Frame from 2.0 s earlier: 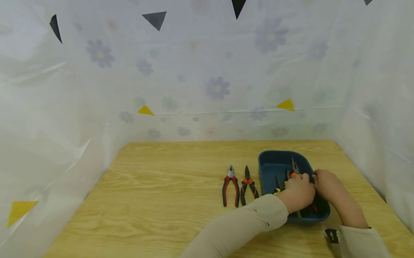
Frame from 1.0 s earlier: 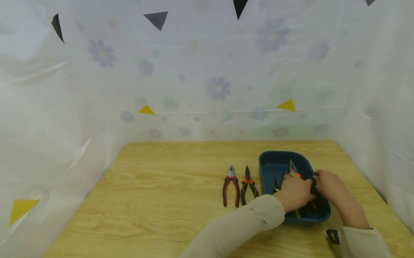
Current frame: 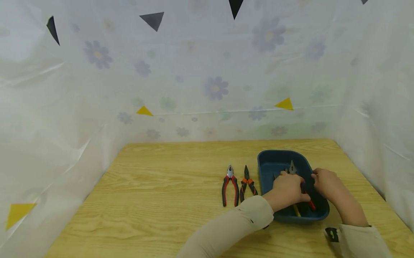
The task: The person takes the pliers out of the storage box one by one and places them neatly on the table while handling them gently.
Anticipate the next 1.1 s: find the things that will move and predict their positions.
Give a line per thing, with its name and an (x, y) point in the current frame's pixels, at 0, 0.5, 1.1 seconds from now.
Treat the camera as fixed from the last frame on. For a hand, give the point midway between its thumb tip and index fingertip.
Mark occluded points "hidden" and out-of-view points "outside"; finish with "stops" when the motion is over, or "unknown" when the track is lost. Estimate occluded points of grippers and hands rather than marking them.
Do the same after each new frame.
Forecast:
long-nose pliers with bright orange handles: (294, 175) (292, 174) (283, 169)
left hand: (311, 192) (311, 189) (300, 182)

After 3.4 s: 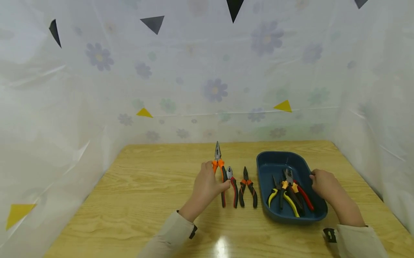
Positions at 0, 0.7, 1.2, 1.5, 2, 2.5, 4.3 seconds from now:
long-nose pliers with bright orange handles: (219, 165) (211, 173) (210, 177) (211, 180) (211, 181) stops
left hand: (224, 172) (215, 182) (215, 186) (215, 189) (215, 190) (215, 191) (242, 181)

